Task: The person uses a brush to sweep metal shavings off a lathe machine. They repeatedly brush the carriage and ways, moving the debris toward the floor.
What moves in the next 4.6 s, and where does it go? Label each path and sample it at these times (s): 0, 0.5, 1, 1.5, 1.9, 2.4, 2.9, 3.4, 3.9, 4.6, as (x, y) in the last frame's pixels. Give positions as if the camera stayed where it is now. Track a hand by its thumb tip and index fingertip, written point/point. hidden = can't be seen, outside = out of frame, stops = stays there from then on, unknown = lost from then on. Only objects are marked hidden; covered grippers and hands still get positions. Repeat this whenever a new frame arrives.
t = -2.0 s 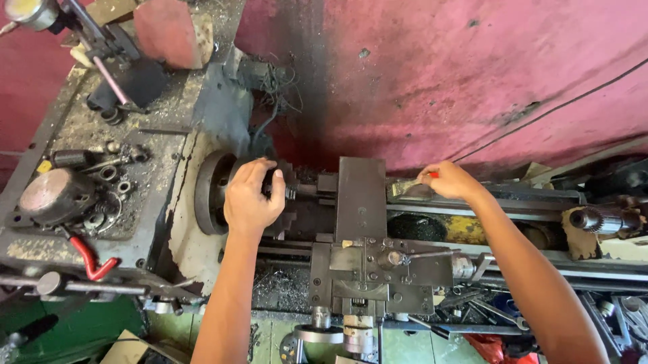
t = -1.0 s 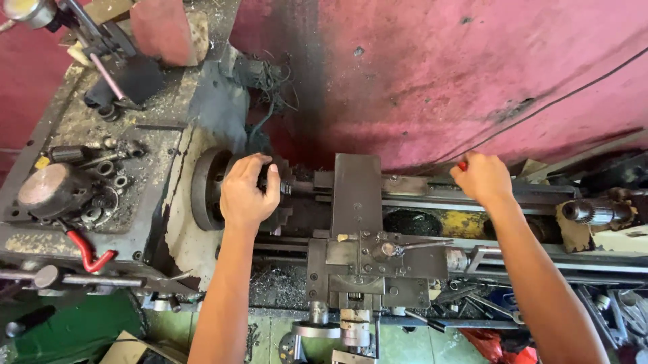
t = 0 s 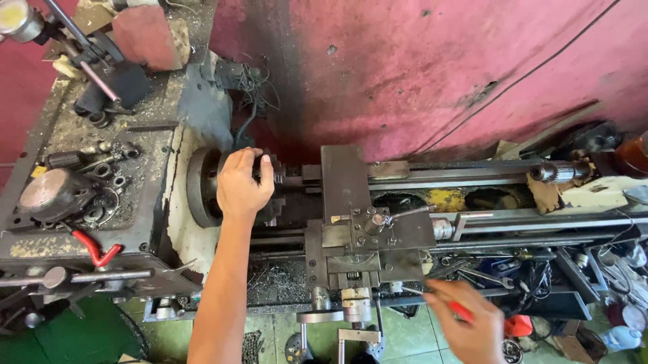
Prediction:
small paintbrush with red-tipped handle: (441, 298) (379, 276) (369, 278) (385, 270) (390, 284) (360, 312) (349, 315) (341, 300) (341, 303) (346, 298)
right hand: (428, 300)/(430, 280) (374, 280)/(374, 268) (365, 282)/(365, 271) (382, 273)/(381, 266) (385, 287)/(383, 277) (358, 313)/(351, 302) (351, 321)/(343, 307) (339, 304)/(333, 290) (343, 304)/(331, 296) (343, 300)/(336, 280)

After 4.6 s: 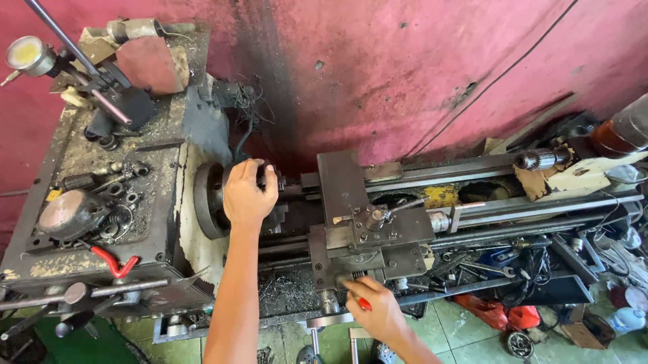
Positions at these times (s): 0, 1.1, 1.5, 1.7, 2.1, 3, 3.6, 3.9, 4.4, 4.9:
small paintbrush with red-tipped handle: (353, 294) (338, 304) (339, 308) (341, 315) (344, 315) (357, 306) (363, 314) (352, 317) (342, 304) (331, 304)
right hand: (351, 296)/(342, 278) (339, 310)/(330, 295) (342, 311)/(330, 298) (347, 316)/(335, 303) (345, 319)/(338, 306) (355, 313)/(346, 296) (360, 316)/(351, 311) (354, 329)/(342, 313) (346, 313)/(338, 297) (331, 305)/(336, 306)

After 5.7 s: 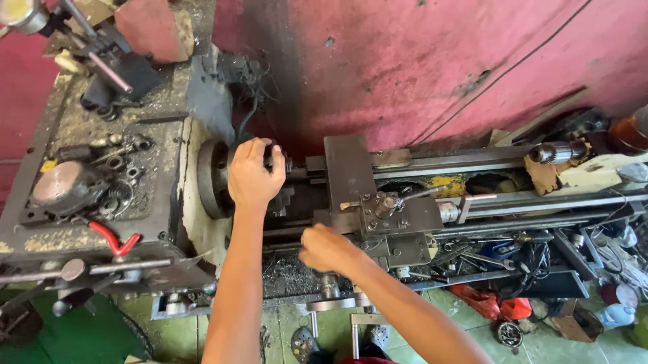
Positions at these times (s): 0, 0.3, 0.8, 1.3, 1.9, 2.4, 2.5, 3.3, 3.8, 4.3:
small paintbrush with red-tipped handle: (319, 220) (320, 223) (320, 242) (315, 279) (303, 284) (328, 276) (323, 252) (324, 243) (319, 237) (324, 256)
right hand: (305, 257)/(311, 258) (318, 259)/(321, 260) (317, 276)/(319, 275) (332, 296)/(336, 290) (305, 288)/(312, 299) (336, 294)/(331, 288) (327, 265)/(325, 253) (322, 282)/(329, 289) (320, 271)/(323, 270) (334, 288)/(333, 295)

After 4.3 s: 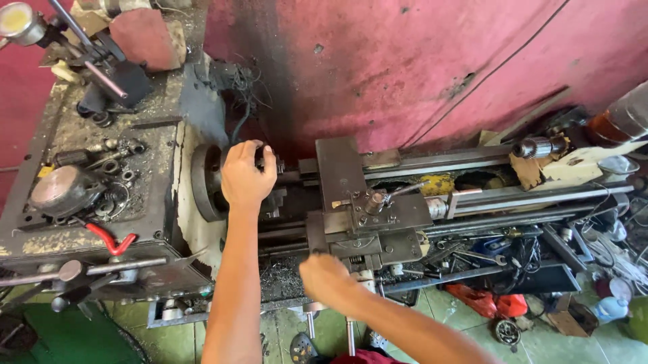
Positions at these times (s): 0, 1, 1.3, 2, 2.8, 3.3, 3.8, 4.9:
small paintbrush with red-tipped handle: (316, 254) (327, 269) (349, 255) (353, 260) (317, 271) (337, 272) (345, 274) (441, 265)
right hand: (326, 284)/(325, 292) (335, 274)/(323, 268) (355, 259)/(346, 252) (360, 266)/(351, 259) (324, 287)/(318, 272) (346, 290)/(338, 275) (353, 293)/(345, 277) (444, 279)/(442, 271)

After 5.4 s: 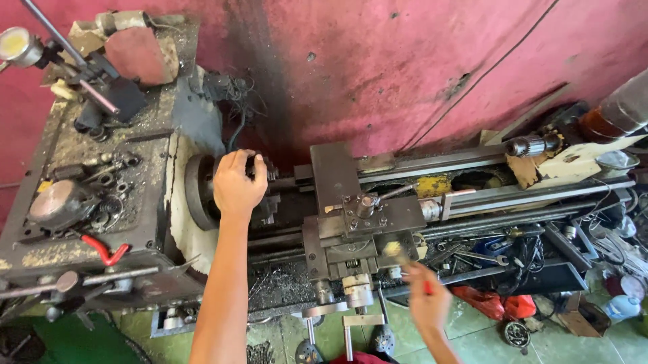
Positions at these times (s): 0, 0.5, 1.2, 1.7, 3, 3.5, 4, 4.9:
small paintbrush with red-tipped handle: (407, 265) (350, 291) (349, 303) (396, 258) (340, 170) (314, 168) (308, 169) (319, 187)
right hand: (414, 274)/(410, 261) (353, 301)/(350, 283) (354, 318)/(352, 295) (405, 280)/(402, 260) (344, 169)/(343, 163) (307, 152)/(316, 158) (301, 157)/(311, 166) (318, 183)/(319, 184)

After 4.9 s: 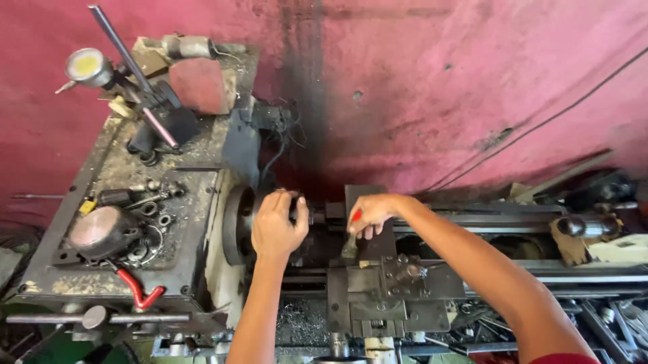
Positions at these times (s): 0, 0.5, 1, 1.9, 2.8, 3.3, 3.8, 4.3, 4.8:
small paintbrush with red-tipped handle: (351, 237) (357, 222) (344, 230) (336, 222) (338, 186) (319, 181) (337, 197) (380, 186) (396, 220)
right hand: (351, 233)/(352, 233) (357, 218)/(357, 218) (341, 223)/(339, 224) (338, 218)/(337, 220) (341, 178)/(338, 182) (316, 175)/(314, 172) (339, 193)/(336, 194) (384, 183)/(380, 183) (403, 220)/(396, 216)

